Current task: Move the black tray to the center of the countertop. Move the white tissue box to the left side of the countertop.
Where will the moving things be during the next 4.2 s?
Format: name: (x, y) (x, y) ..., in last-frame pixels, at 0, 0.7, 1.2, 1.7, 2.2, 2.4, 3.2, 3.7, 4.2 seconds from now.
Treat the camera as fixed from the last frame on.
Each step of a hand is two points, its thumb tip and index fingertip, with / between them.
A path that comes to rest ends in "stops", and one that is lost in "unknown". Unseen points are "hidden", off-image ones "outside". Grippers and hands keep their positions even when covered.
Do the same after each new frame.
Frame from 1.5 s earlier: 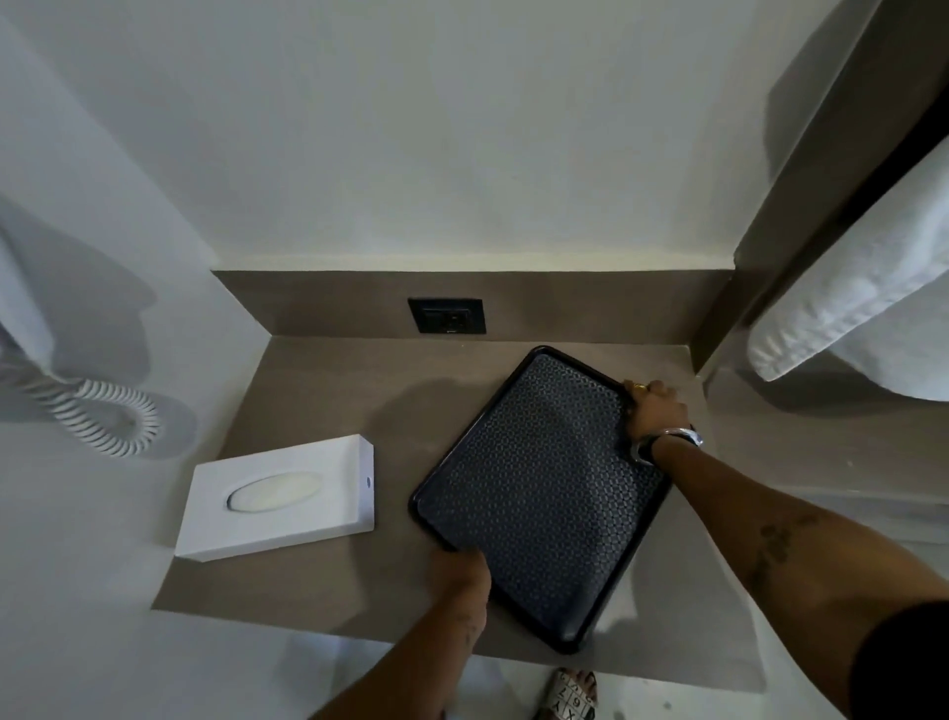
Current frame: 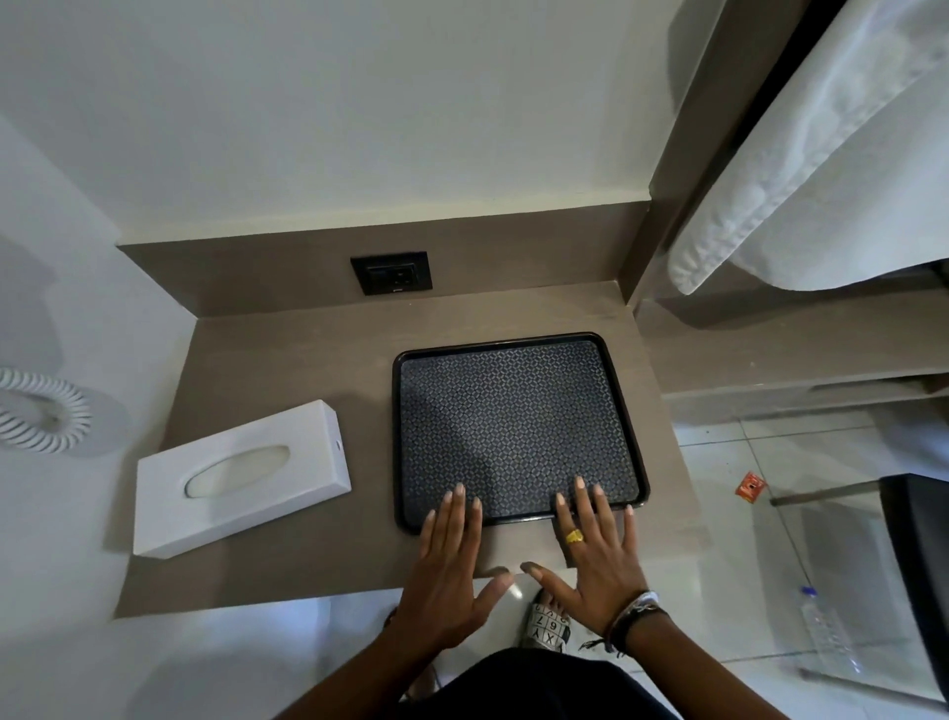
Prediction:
black textured tray: (515, 429) (508, 385) (503, 358) stops
white tissue box: (240, 477) (240, 477) (240, 477) (240, 477) (240, 477) (240, 477) (203, 397) (201, 382) (192, 379)
left hand: (510, 574)/(476, 504) (499, 521)/(468, 461) (493, 485)/(461, 426) (442, 463)/(413, 396) (268, 518)/(255, 413) (252, 533)/(244, 418) (258, 408)/(174, 366) (256, 385)/(173, 362) (263, 434)/(220, 381)
right hand: (532, 564)/(562, 500) (519, 505)/(549, 448) (514, 464)/(540, 413) (467, 521)/(476, 449) (361, 546)/(381, 485) (347, 545)/(367, 479) (352, 539)/(368, 477) (357, 536)/(369, 475) (360, 537)/(372, 477)

